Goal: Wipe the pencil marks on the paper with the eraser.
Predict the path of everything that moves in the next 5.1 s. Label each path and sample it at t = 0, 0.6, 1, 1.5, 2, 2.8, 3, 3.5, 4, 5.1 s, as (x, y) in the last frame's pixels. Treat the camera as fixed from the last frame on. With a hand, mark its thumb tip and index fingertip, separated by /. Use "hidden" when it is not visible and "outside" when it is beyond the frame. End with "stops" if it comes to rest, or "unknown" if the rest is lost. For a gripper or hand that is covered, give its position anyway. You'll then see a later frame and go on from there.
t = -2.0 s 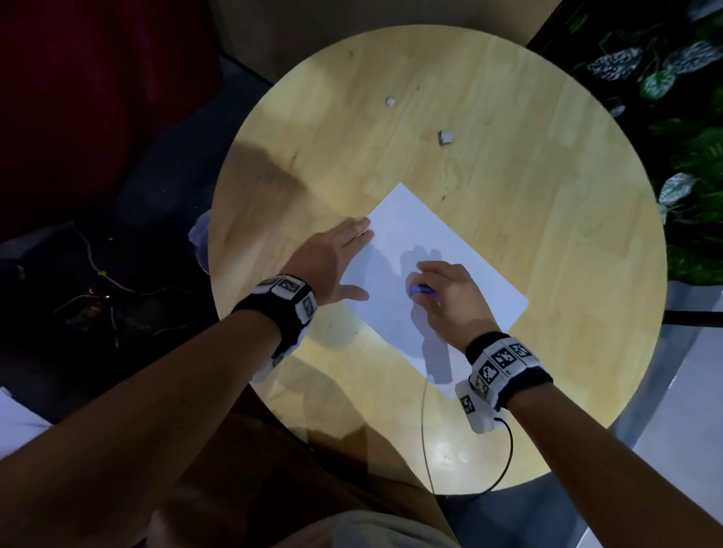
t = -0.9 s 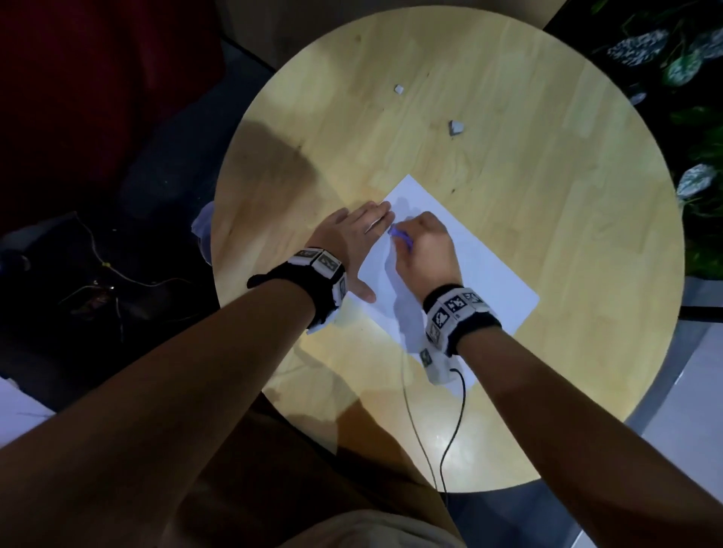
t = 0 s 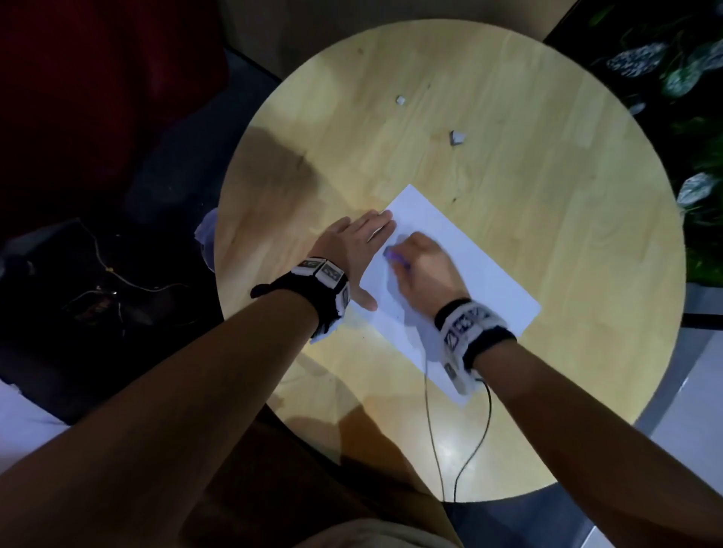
white sheet of paper: (437, 290) (435, 291) (437, 290) (450, 282) (436, 274) stops
eraser in blue sleeve: (395, 258) (387, 285) (402, 263) (433, 285) (426, 287) (403, 249) (388, 305) (399, 271) (411, 248) (426, 245)
left hand: (375, 305)/(389, 219) (375, 304)/(389, 218) (376, 303)/(389, 218) (387, 326)/(369, 253) (381, 317)/(382, 254) (387, 324)/(390, 236) (386, 323)/(389, 236) (387, 322)/(390, 236) (387, 323)/(391, 236) (384, 324)/(398, 241)
right hand: (397, 259)/(392, 260) (389, 290)/(384, 287) (403, 265)/(400, 264) (428, 288)/(425, 283) (425, 292)/(417, 289) (403, 252)/(399, 250) (392, 313)/(385, 312) (401, 279)/(395, 276) (412, 254)/(407, 249) (426, 251)/(421, 247)

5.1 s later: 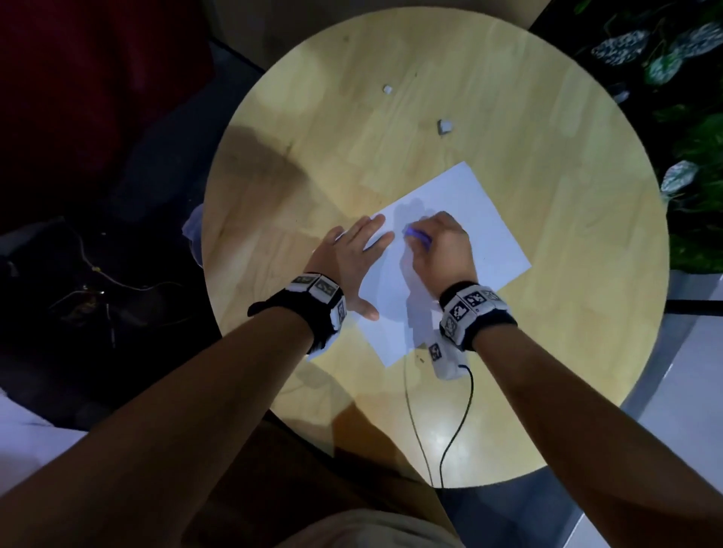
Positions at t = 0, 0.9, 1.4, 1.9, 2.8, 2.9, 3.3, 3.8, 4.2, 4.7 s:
white sheet of paper: (427, 262) (425, 264) (425, 264) (426, 262) (426, 264) (422, 259) (405, 258) stops
eraser in blue sleeve: (416, 235) (393, 278) (387, 289) (408, 240) (398, 275) (405, 278) (404, 275) (398, 251) (386, 259) (380, 269)
left hand: (376, 315)/(387, 231) (376, 313)/(386, 230) (377, 313)/(383, 226) (376, 314)/(387, 229) (382, 324)/(370, 242) (376, 333)/(362, 257) (370, 296)/(368, 238) (371, 312)/(380, 223) stops
right hand: (415, 240)/(410, 237) (394, 285)/(389, 282) (389, 294)/(384, 293) (408, 244)/(403, 243) (398, 279)/(392, 274) (404, 281)/(401, 276) (400, 280)/(395, 276) (395, 255)/(392, 251) (387, 266)/(381, 264) (383, 272)/(379, 277)

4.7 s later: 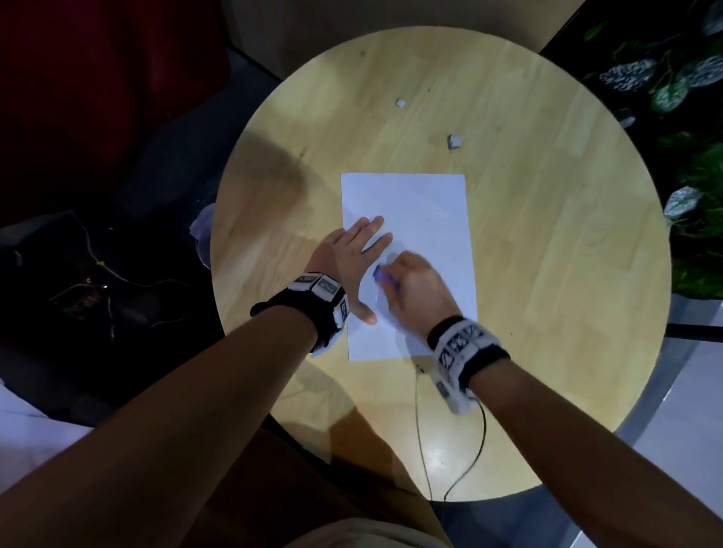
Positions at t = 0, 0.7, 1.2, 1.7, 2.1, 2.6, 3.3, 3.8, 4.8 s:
white sheet of paper: (409, 266) (410, 265) (409, 264) (408, 266) (409, 265) (408, 263) (409, 266) (409, 265) (388, 267)
eraser in blue sleeve: (385, 277) (385, 281) (411, 251) (393, 296) (390, 314) (391, 305) (383, 286) (382, 306) (424, 284)
left hand: (374, 319)/(386, 231) (374, 318)/(386, 230) (373, 320)/(388, 231) (372, 318)/(392, 229) (373, 318)/(391, 229) (374, 318)/(379, 222) (376, 320)/(379, 222) (376, 321)/(379, 223) (373, 327)/(359, 271)
right hand: (388, 280)/(384, 285) (389, 286)/(384, 289) (410, 253)/(407, 253) (393, 301)/(387, 300) (390, 319)/(384, 314) (399, 312)/(391, 310) (395, 295)/(384, 288) (391, 314)/(383, 312) (424, 283)/(423, 263)

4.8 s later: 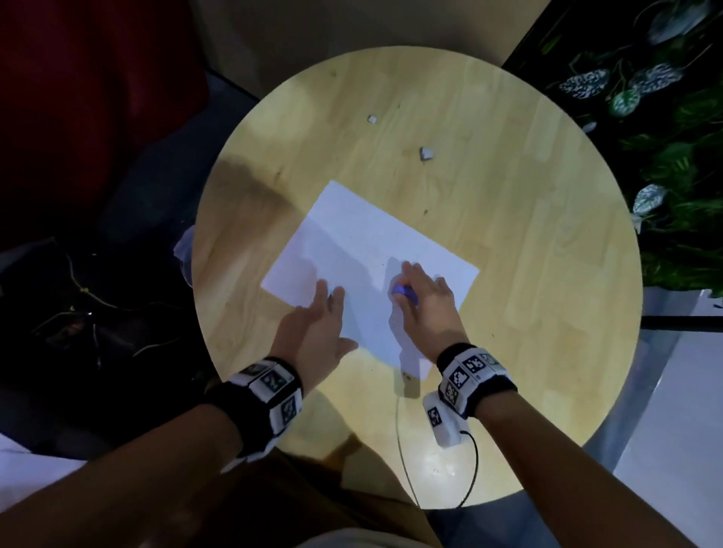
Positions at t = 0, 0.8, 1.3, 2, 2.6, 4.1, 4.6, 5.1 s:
eraser in blue sleeve: (404, 293) (372, 272) (369, 299) (375, 288) (389, 320) (356, 295) (369, 258) (359, 272)
left hand: (356, 338)/(341, 283) (370, 323)/(359, 242) (369, 328)/(359, 240) (366, 332)/(361, 243) (365, 334)/(361, 243) (372, 327)/(351, 235) stops
right hand: (404, 292)/(402, 272) (375, 278)/(369, 274) (378, 308)/(369, 302) (381, 289)/(373, 290) (394, 321)/(387, 320) (352, 316)/(357, 308) (368, 265)/(364, 263) (357, 278)/(354, 283)

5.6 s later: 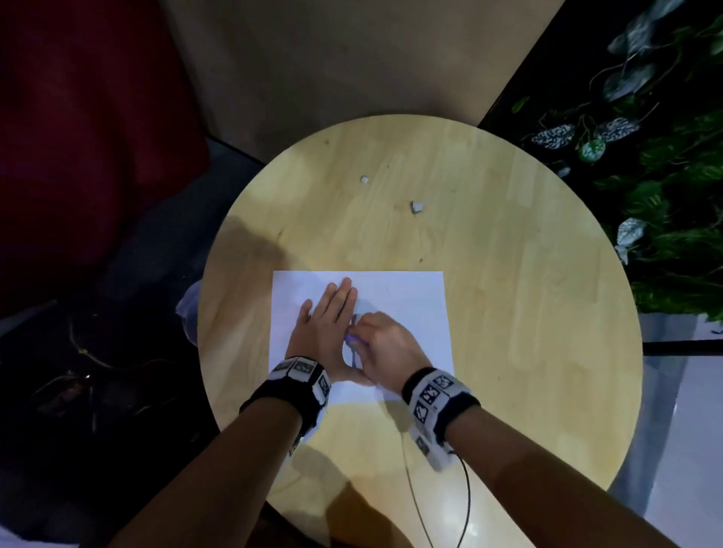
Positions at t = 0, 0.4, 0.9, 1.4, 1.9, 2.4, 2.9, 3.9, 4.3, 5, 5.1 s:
white sheet of paper: (360, 336) (362, 337) (378, 351) (369, 353) stops
eraser in blue sleeve: (352, 339) (374, 361) (402, 341) (366, 305) (359, 326) (357, 290) (353, 312) (357, 321) (368, 318) (364, 385) (368, 359)
left hand: (373, 373)/(352, 287) (375, 376)/(351, 290) (359, 404)/(348, 367) (350, 376)/(342, 289) (352, 376)/(337, 286) (351, 377)/(339, 285) (352, 378)/(339, 287) (352, 378)/(345, 287) (351, 380)/(357, 294) (353, 380)/(365, 297) (352, 378)/(365, 296)
right hand: (359, 345)/(356, 349) (372, 366)/(367, 368) (403, 345)/(397, 335) (364, 310)/(359, 304) (358, 328)/(354, 330) (357, 295)/(353, 294) (357, 318)/(352, 316) (365, 329)/(359, 330) (370, 319)/(365, 319) (370, 392)/(362, 387) (375, 367)/(367, 365)

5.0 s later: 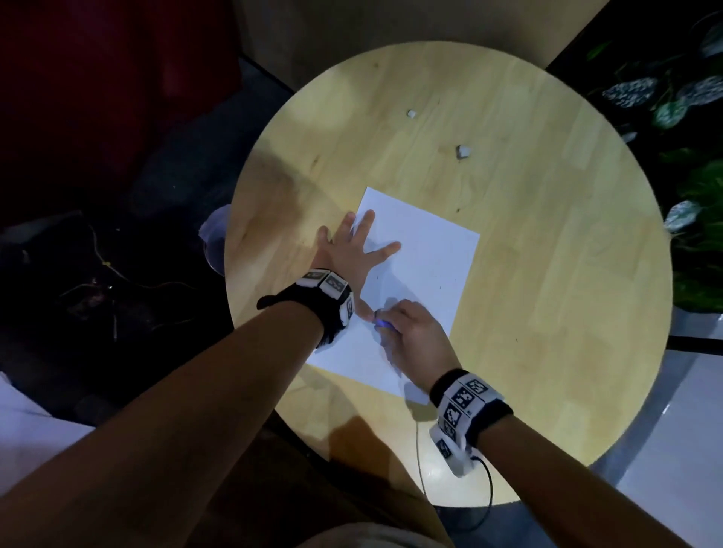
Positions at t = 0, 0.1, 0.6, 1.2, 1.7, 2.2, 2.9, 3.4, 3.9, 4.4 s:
white sheet of paper: (394, 294) (393, 292) (394, 292) (398, 291) (394, 292) (393, 292) (363, 263) (361, 262) (366, 267) (373, 287)
eraser in blue sleeve: (384, 323) (391, 300) (415, 268) (410, 285) (394, 305) (381, 304) (402, 299) (395, 297) (384, 323) (398, 297)
left hand: (373, 318)/(396, 238) (372, 316)/(395, 237) (371, 319)/(395, 239) (372, 318)/(394, 234) (361, 338)/(385, 244) (363, 343)/(385, 241) (375, 349)/(378, 266) (380, 353)/(376, 262) (375, 358)/(381, 265) (367, 323)/(353, 241)
right hand: (389, 331)/(382, 325) (397, 308)/(389, 305) (411, 274)/(409, 271) (409, 290)/(404, 286) (392, 308)/(387, 302) (386, 311)/(377, 306) (401, 301)/(393, 294) (398, 308)/(393, 300) (389, 332)/(381, 325) (393, 301)/(388, 294)

